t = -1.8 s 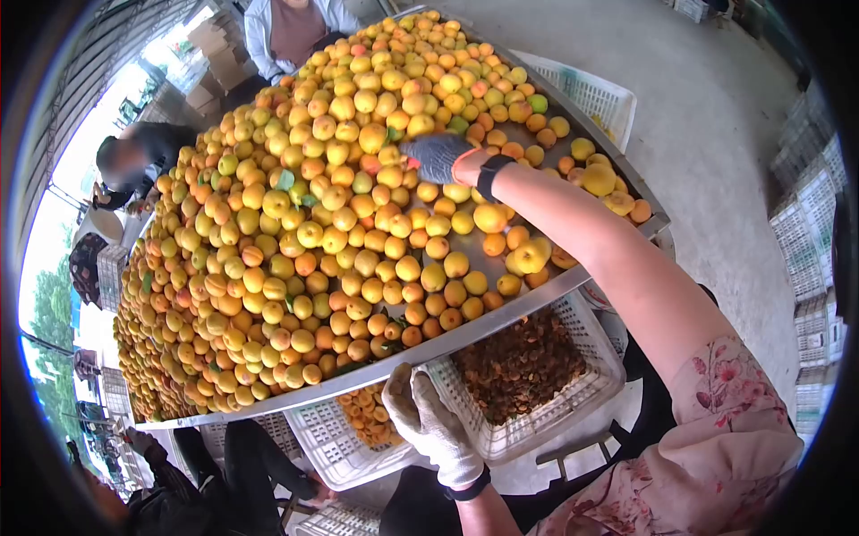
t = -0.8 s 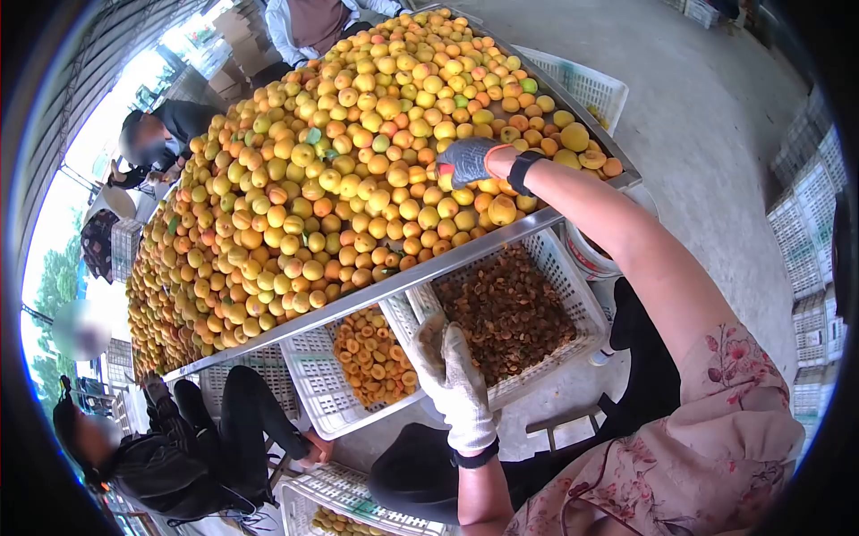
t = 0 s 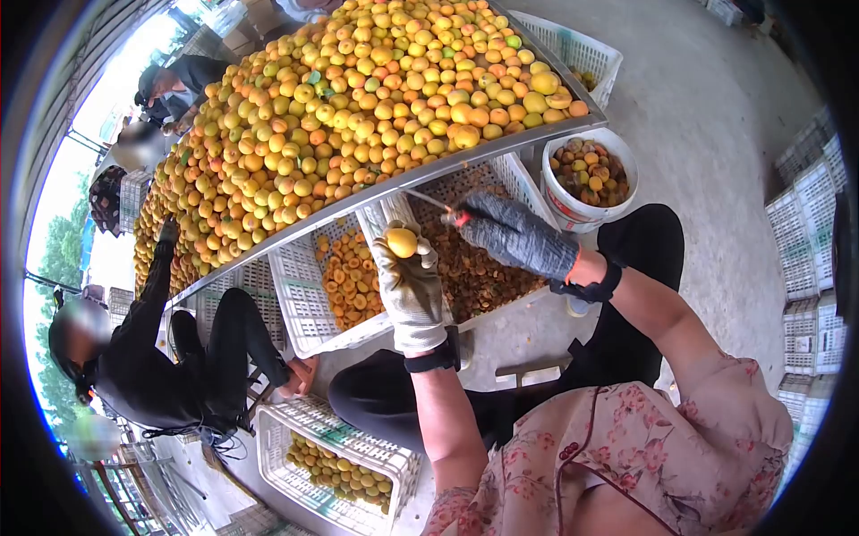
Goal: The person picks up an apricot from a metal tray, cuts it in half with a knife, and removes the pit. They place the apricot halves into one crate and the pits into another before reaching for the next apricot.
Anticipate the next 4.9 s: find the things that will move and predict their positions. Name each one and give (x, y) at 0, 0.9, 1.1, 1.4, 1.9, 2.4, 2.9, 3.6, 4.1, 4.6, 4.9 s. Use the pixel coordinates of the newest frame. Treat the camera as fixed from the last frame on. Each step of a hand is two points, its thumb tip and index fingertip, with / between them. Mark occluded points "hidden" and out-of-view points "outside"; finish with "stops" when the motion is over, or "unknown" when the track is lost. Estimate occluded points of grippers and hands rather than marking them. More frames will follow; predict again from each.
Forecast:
curved knife with red handle: (448, 210) (481, 245) (471, 242) (472, 241) (469, 249) (465, 256) (469, 257) (495, 226) (477, 219) (460, 243) (479, 225)
small orange apricot: (401, 243) (455, 235) (449, 231) (454, 228) (451, 236) (452, 241) (451, 243) (455, 247) hidden hidden hidden
left hand: (370, 250)/(391, 224) (434, 237)/(444, 223) (441, 235)/(448, 219) (443, 235)/(457, 218) (437, 237)/(461, 231) (438, 247)/(462, 239) (430, 247)/(451, 237) (441, 251)/(451, 242) (460, 249)/(456, 239) (465, 249)/(487, 238) (454, 251)/(462, 241)
right hand: (464, 234)/(459, 217) (488, 260)/(485, 256) (481, 255)/(481, 251) (480, 254)/(479, 243) (480, 260)/(481, 252) (472, 269)/(472, 261) (475, 271)/(478, 260) (495, 257)/(497, 252) (475, 234)/(486, 238) (473, 254)/(484, 246) (469, 246)/(490, 248)

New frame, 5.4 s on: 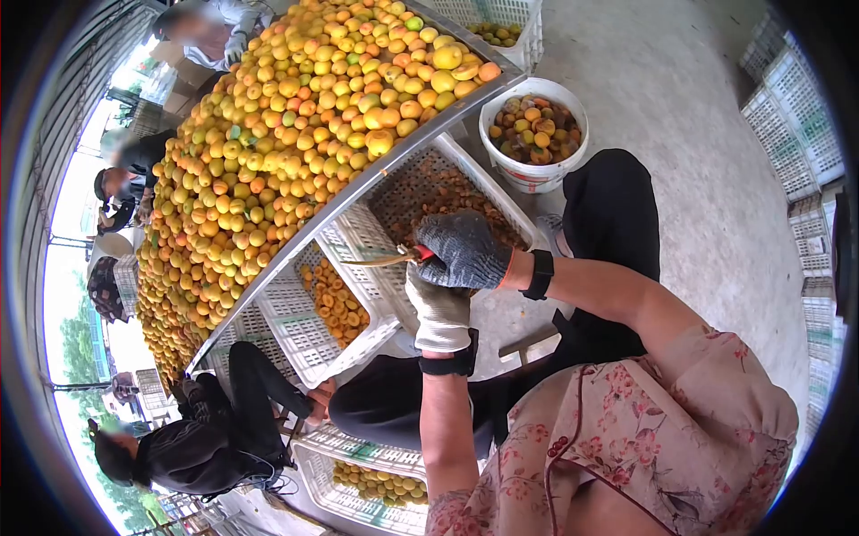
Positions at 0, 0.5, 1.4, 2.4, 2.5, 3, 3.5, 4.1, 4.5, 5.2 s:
curved knife with red handle: (408, 256) (422, 252) (439, 305) (399, 273) (402, 259) (409, 257) (396, 280) (421, 318) (415, 315) (415, 300)
left hand: (405, 255)/(429, 237) (422, 246)/(452, 228) (450, 274)/(469, 278) (344, 297)/(372, 287) (350, 297)/(374, 285) (403, 317)/(377, 284) (395, 321)/(363, 297) (398, 330)/(372, 305) (395, 322)/(382, 303) (368, 307)/(376, 282)
right hand: (419, 268)/(426, 246) (433, 270)/(437, 243) (443, 300)/(444, 287) (400, 312)/(389, 276) (401, 305)/(392, 275) (418, 298)/(407, 283) (420, 300)/(407, 283) (441, 330)/(435, 315) (428, 324)/(426, 309) (427, 311)/(435, 307)

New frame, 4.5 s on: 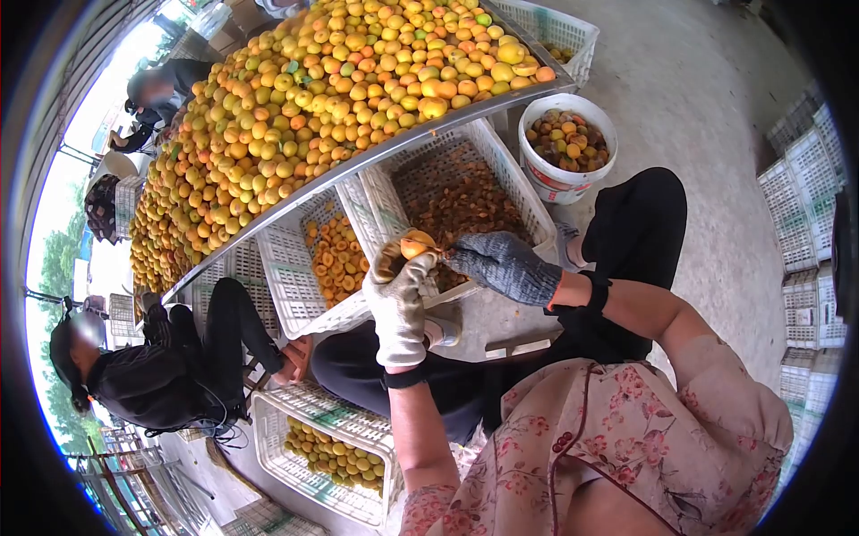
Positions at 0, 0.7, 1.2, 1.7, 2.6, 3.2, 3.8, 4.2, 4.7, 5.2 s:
curved knife with red handle: (444, 253) (447, 240) (446, 237) (441, 242) (436, 233) (452, 197) (454, 181) (447, 191) (485, 143) (403, 122)
small orange apricot: (417, 245) (419, 231) (419, 225) (421, 233) (416, 223) (458, 226) (446, 225) (437, 224) (425, 223) (402, 248)
left hand: (423, 257)/(413, 238) (402, 234)/(413, 216) (409, 232)/(417, 215) (400, 235)/(425, 223) (392, 231)/(415, 215) (456, 227)/(444, 213) (437, 205)/(438, 208) (431, 208)/(441, 202) (392, 208)/(440, 207) (372, 237)/(412, 231)
right hand: (457, 263)/(455, 252) (458, 251)/(462, 254) (458, 246)/(462, 251) (449, 250)/(450, 244) (443, 246)/(447, 245) (459, 206)/(455, 217) (447, 196)/(441, 195) (448, 207)/(455, 204) (480, 156)/(471, 160) (386, 137)/(385, 155)

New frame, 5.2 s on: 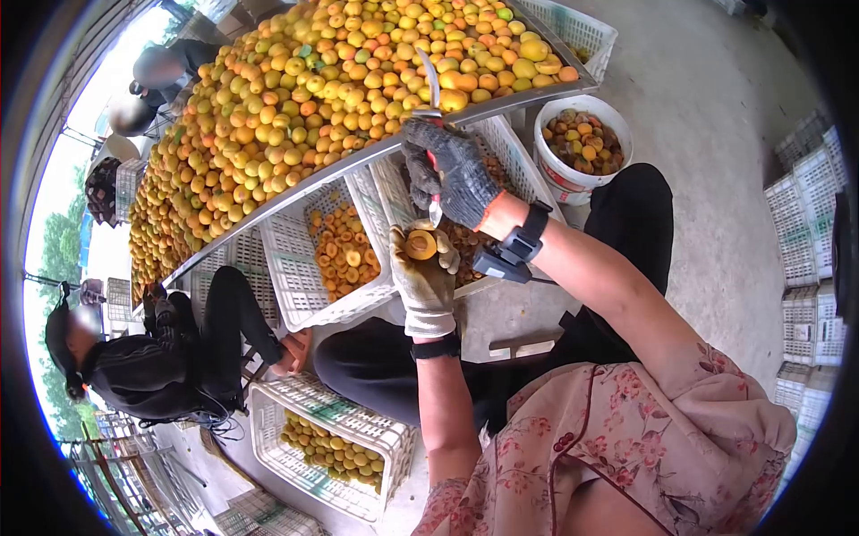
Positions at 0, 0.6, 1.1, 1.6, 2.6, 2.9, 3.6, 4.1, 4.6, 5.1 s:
curved knife with red handle: (431, 113) (478, 146) (525, 120) (518, 123) (495, 167) (504, 136) (431, 169) (439, 143) (445, 127) (395, 146)
small orange apricot: (420, 245) (453, 231) (473, 228) (471, 229) (462, 218) (459, 214) (429, 214) (413, 215) (419, 216) (420, 235)
left hand: (388, 232)/(431, 227) (417, 214)/(447, 192) (444, 206)/(463, 208) (435, 207)/(463, 208) (455, 221)/(453, 206) (425, 201)/(451, 190) (401, 198)/(420, 182) (389, 209)/(411, 207) (392, 208)/(414, 202) (388, 217)/(414, 229)
right hand: (411, 127)/(409, 146) (450, 166)/(443, 157) (502, 127)/(501, 144) (492, 132)/(495, 144) (453, 183)/(458, 174) (457, 159)/(457, 148) (399, 174)/(410, 165) (426, 148)/(433, 162) (422, 144)/(420, 151) (378, 177)/(370, 172)

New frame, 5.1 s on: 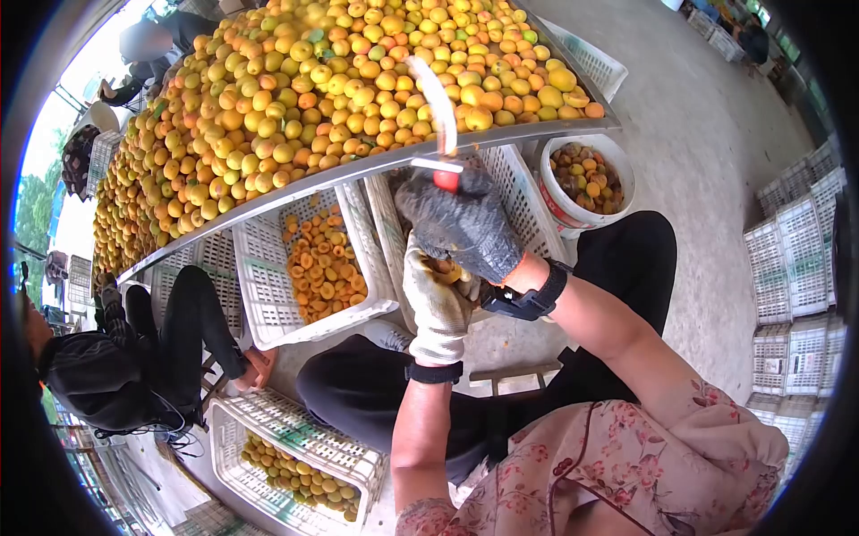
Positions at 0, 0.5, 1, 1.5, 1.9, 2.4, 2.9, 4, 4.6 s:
curved knife with red handle: (446, 163) (377, 210) (446, 131) (432, 240) (465, 199) (504, 91) (467, 87) (447, 193) (426, 245)
small orange apricot: (442, 269) (444, 277) (426, 254) (415, 254) (406, 255) hidden hidden hidden hidden
large yellow apricot: (476, 118) (476, 118) (476, 118) (476, 118) (476, 118) (476, 118) (452, 127) (369, 222) (377, 218)
left hand: (404, 244)/(435, 262) (405, 243)/(429, 249) (405, 230)/(438, 240) (406, 235)/(431, 233) (361, 248)/(392, 237) (395, 229)/(419, 222) (410, 215)/(393, 191) (384, 234)/(356, 203) (368, 235)/(361, 202)
right hand: (419, 199)/(406, 190) (355, 239)/(366, 230) (421, 160)/(413, 172) (435, 256)/(436, 234) (456, 223)/(464, 204) (497, 107)/(510, 102) (466, 109)/(455, 113) (453, 221)/(443, 204) (443, 258)/(445, 249)

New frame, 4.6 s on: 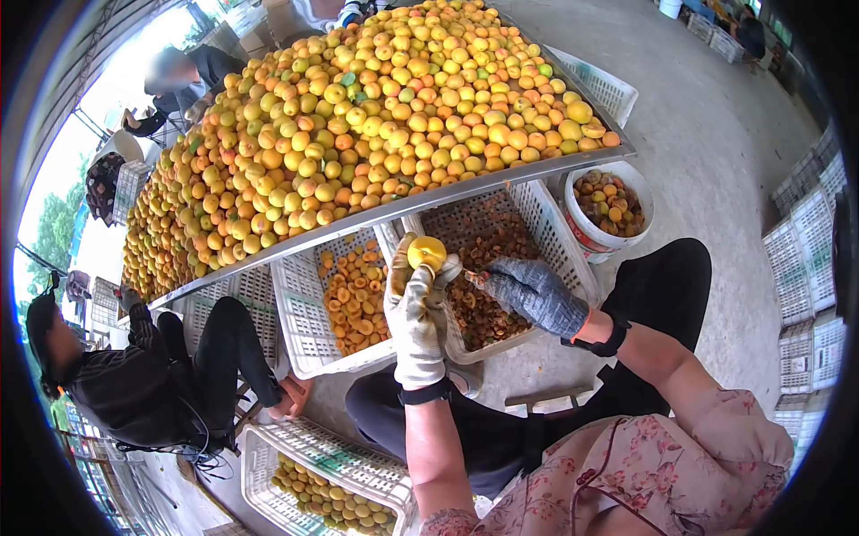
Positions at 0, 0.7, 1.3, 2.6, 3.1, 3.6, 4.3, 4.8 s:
curved knife with red handle: (471, 276) (447, 270) (454, 276) (454, 258) (482, 225) (463, 225) (473, 189) (472, 162)
large yellow apricot: (427, 253) (418, 254) (425, 256) (426, 249) (462, 255) (459, 260) (436, 269) (454, 285)
left hand: (421, 269)/(412, 239) (402, 267)/(413, 246) (396, 263)/(428, 250) (402, 260)/(426, 245) (454, 262)/(450, 243) (469, 258)/(457, 246) (400, 262)/(453, 250) (422, 269)/(460, 268)
right hand: (488, 287)/(487, 280) (459, 279)/(458, 268) (462, 284)/(464, 278) (466, 275)/(457, 267) (492, 251)/(479, 250) (455, 237)/(458, 254) (474, 218)/(464, 216) (478, 183)/(453, 188)

